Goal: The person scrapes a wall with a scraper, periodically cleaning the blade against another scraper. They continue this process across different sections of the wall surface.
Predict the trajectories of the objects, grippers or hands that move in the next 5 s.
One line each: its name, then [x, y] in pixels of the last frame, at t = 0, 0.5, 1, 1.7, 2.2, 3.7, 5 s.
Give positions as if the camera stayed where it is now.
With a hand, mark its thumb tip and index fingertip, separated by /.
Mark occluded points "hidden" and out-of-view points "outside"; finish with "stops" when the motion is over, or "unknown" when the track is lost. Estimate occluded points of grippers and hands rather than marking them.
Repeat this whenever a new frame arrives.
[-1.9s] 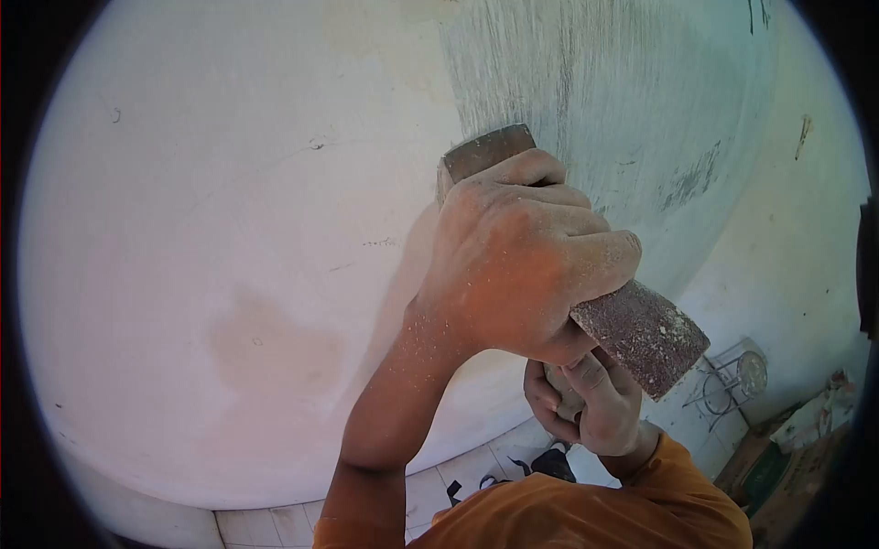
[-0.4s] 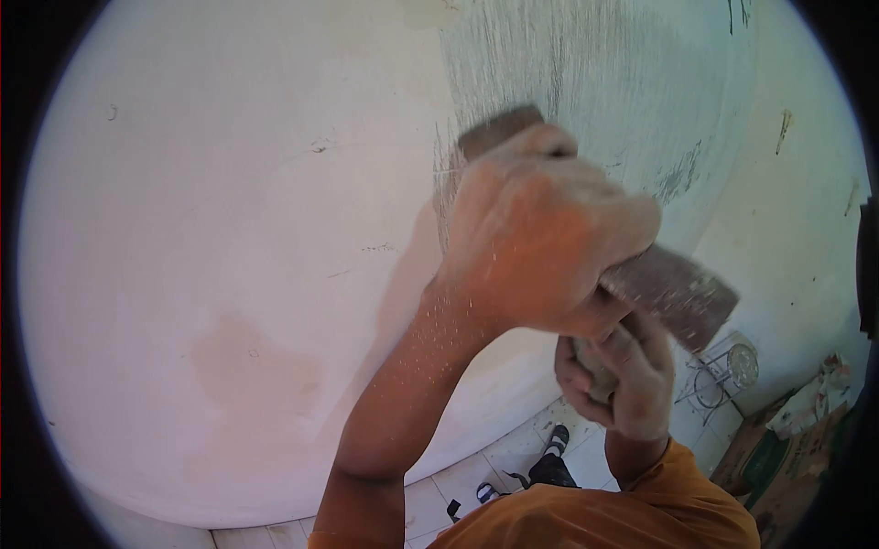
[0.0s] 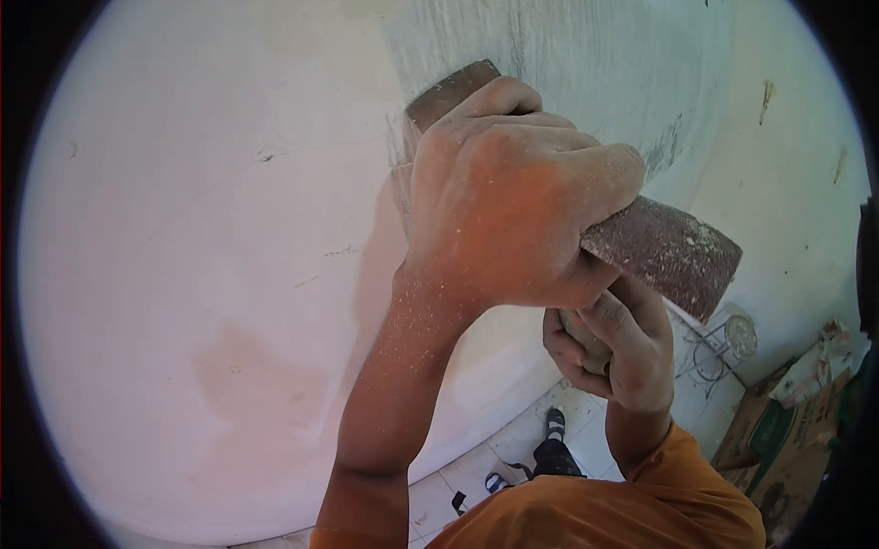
metal scraper with wooden handle: [519, 209] [504, 243] [490, 250] [487, 247] [507, 206] [508, 286] [581, 480]
folded piece of sandpaper: [663, 255] [628, 305] [623, 310] [618, 308] [661, 228] [596, 300] [570, 516]
left hand: [599, 234]/[595, 202] [575, 271]/[564, 245] [548, 287]/[550, 265] [540, 282]/[537, 259] [573, 232]/[565, 210] [566, 300]/[566, 263] [584, 510]/[585, 508]
right hand: [579, 287]/[544, 295] [559, 320]/[530, 342] [552, 330]/[513, 355] [538, 327]/[493, 340] [576, 280]/[528, 272] [539, 336]/[533, 348] [584, 498]/[575, 499]

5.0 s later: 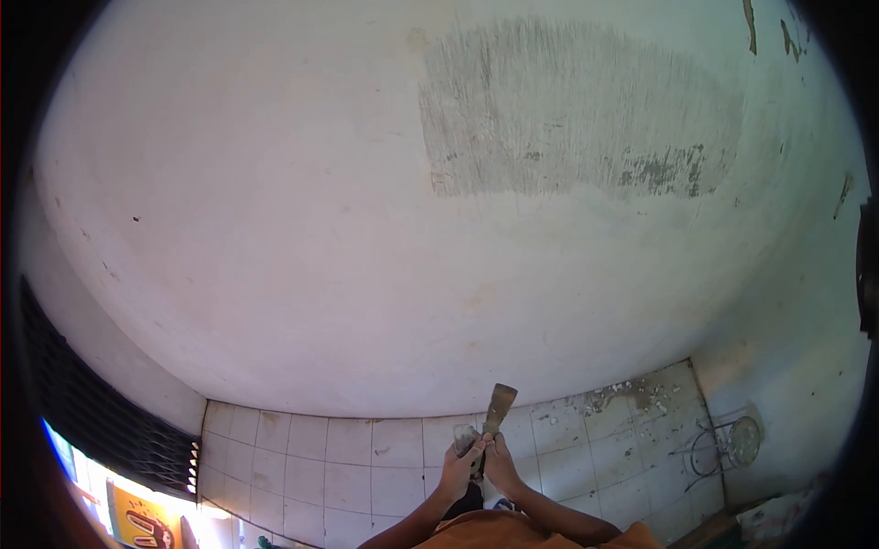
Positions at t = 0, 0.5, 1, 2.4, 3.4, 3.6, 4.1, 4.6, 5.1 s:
metal scraper with wooden handle: [494, 417] [415, 377] [386, 285] [408, 163] [403, 152] [402, 151] [394, 137] [394, 136] [392, 122]
folded piece of sandpaper: [466, 441] [392, 394] [350, 319] [376, 203] [371, 194] [368, 197] [357, 181] [356, 172] [357, 154]
left hand: [479, 442]/[482, 445] [419, 411]/[420, 399] [379, 331]/[383, 315] [407, 200]/[399, 197] [407, 189]/[391, 185] [401, 188]/[386, 192] [397, 178]/[382, 177] [384, 168]/[371, 169] [383, 154]/[382, 157]
right hand: [488, 436]/[483, 438] [401, 364]/[388, 337] [366, 307]/[392, 297] [388, 182]/[413, 177] [386, 167]/[403, 162] [384, 162]/[404, 157] [376, 148]/[396, 147] [377, 151]/[394, 147] [371, 135]/[389, 133]

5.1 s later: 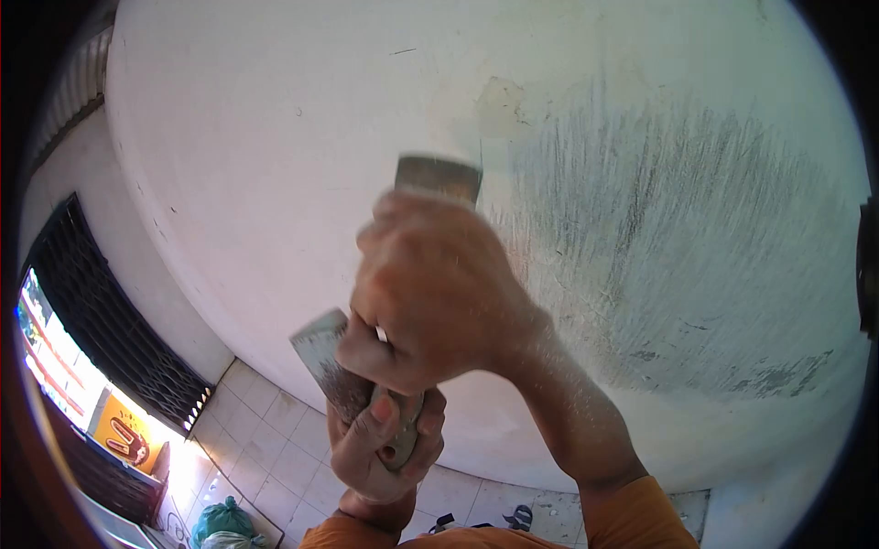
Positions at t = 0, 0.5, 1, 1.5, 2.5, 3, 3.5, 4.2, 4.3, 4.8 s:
metal scraper with wooden handle: [419, 295] [410, 281] [412, 298] [421, 314] [428, 320] [423, 288] [409, 266] [424, 314] [424, 320] [435, 315]
folded piece of sandpaper: [332, 362] [315, 350] [325, 356] [340, 372] [353, 377] [336, 360] [311, 336] [345, 373] [352, 376] [352, 379]
left hand: [365, 399]/[391, 350] [351, 399]/[389, 363] [346, 390]/[394, 365] [373, 411]/[399, 373] [380, 413]/[396, 364] [365, 403]/[392, 345] [339, 402]/[374, 347] [381, 409]/[404, 364] [382, 409]/[412, 369] [382, 415]/[407, 375]
right hand: [367, 324]/[407, 318] [356, 304]/[407, 304] [359, 305]/[410, 307] [375, 337]/[412, 330] [393, 349]/[425, 342] [364, 325]/[403, 316] [340, 288]/[391, 281] [379, 339]/[417, 334] [386, 348]/[424, 341] [386, 348]/[426, 342]

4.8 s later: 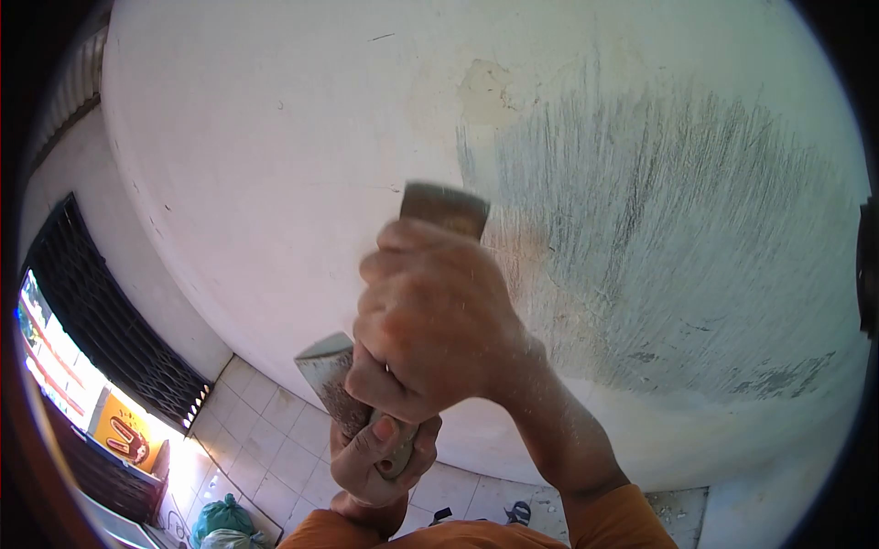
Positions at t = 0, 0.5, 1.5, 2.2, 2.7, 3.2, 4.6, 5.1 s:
metal scraper with wooden handle: [419, 316] [410, 306] [404, 297] [396, 289] [405, 295] [399, 272] [418, 321] [404, 288]
folded piece of sandpaper: [334, 382] [314, 373] [318, 358] [298, 349] [316, 356] [293, 339] [336, 381] [303, 351]
left hand: [364, 419]/[391, 377] [355, 422]/[372, 349] [344, 402]/[372, 329] [315, 394]/[364, 354] [336, 410]/[371, 337] [328, 405]/[375, 361] [359, 421]/[386, 366] [340, 413]/[365, 358]
right hand: [367, 350]/[409, 344] [355, 346]/[411, 340] [350, 327]/[394, 323] [338, 308]/[384, 297] [352, 321]/[397, 317] [348, 297]/[393, 296] [367, 354]/[409, 344] [336, 319]/[391, 312]

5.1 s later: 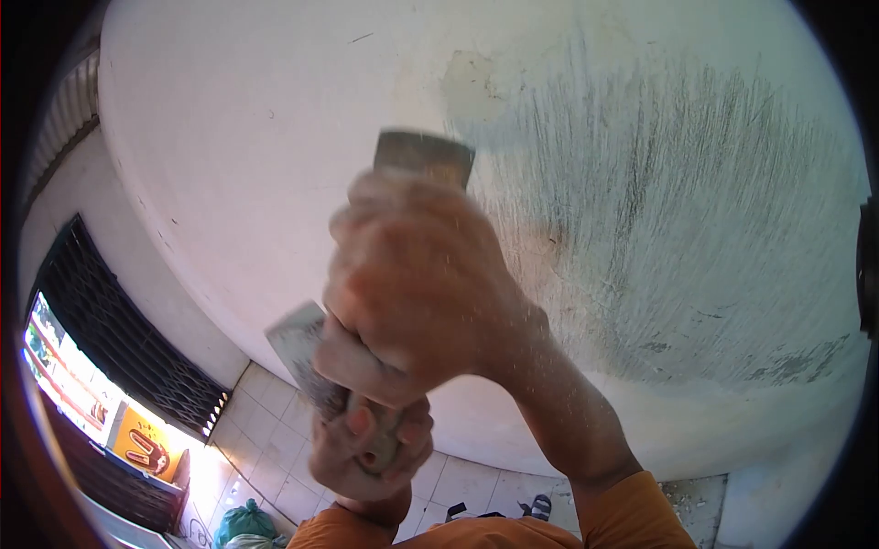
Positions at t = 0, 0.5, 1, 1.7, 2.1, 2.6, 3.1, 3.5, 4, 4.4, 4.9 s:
metal scraper with wooden handle: [402, 288] [416, 309] [430, 316] [407, 283] [401, 266] [462, 441] [457, 493] [444, 428] [468, 412] stops
folded piece of sandpaper: [306, 355] [332, 372] [348, 382] [307, 352] [302, 341] [428, 456] [427, 494] [403, 448] [428, 436] [428, 441] [423, 435]
left hand: [345, 416]/[368, 360] [363, 418]/[394, 364] [384, 424]/[402, 358] [351, 402]/[386, 342] [343, 392]/[384, 336] [450, 479]/[452, 463] [440, 504]/[445, 506] [430, 464]/[439, 451] [457, 451]/[464, 436] [466, 457]/[463, 437] [462, 467]/[460, 443]
right hand: [334, 323]/[390, 313] [368, 349]/[411, 340] [380, 362]/[417, 342] [345, 308]/[400, 302] [341, 299]/[394, 294] [442, 451]/[455, 448] [444, 487]/[461, 487] [420, 448]/[437, 435] [445, 433]/[470, 422] [443, 434]/[466, 422] [439, 432]/[460, 421]

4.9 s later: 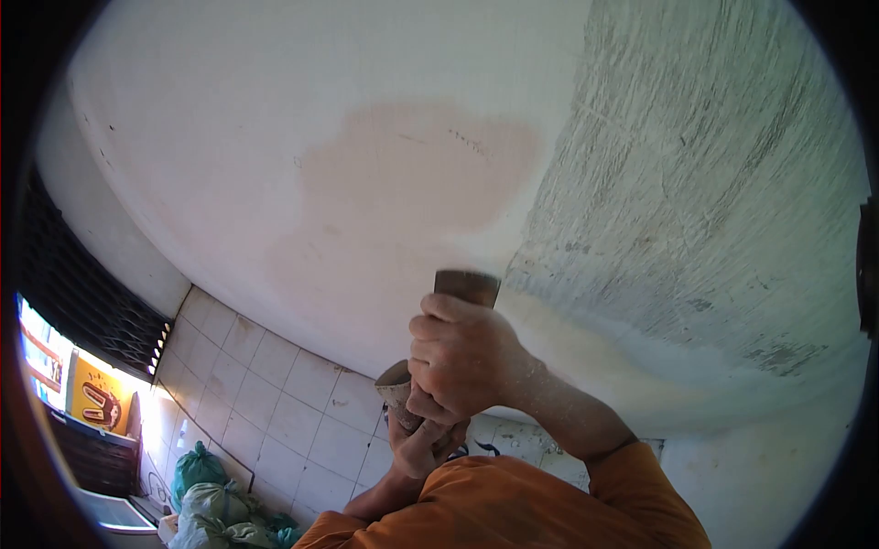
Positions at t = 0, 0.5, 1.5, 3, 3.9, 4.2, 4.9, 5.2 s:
metal scraper with wooden handle: [453, 354] [459, 336] [454, 339] [459, 336] [454, 317] [451, 322] [451, 312] [449, 314]
folded piece of sandpaper: [397, 388] [390, 386] [385, 388] [388, 389] [375, 379] [372, 380] [372, 377] [366, 374]
left hand: [447, 429]/[445, 399] [441, 418]/[434, 386] [436, 415]/[430, 378] [435, 423]/[436, 384] [430, 413]/[434, 379] [422, 418]/[429, 385] [426, 415]/[431, 368] [422, 415]/[427, 372]
right hand: [423, 387]/[450, 373] [418, 383]/[447, 363] [414, 388]/[442, 369] [410, 390]/[442, 368] [406, 379]/[442, 359] [405, 380]/[435, 362] [399, 368]/[446, 347] [402, 378]/[438, 354]

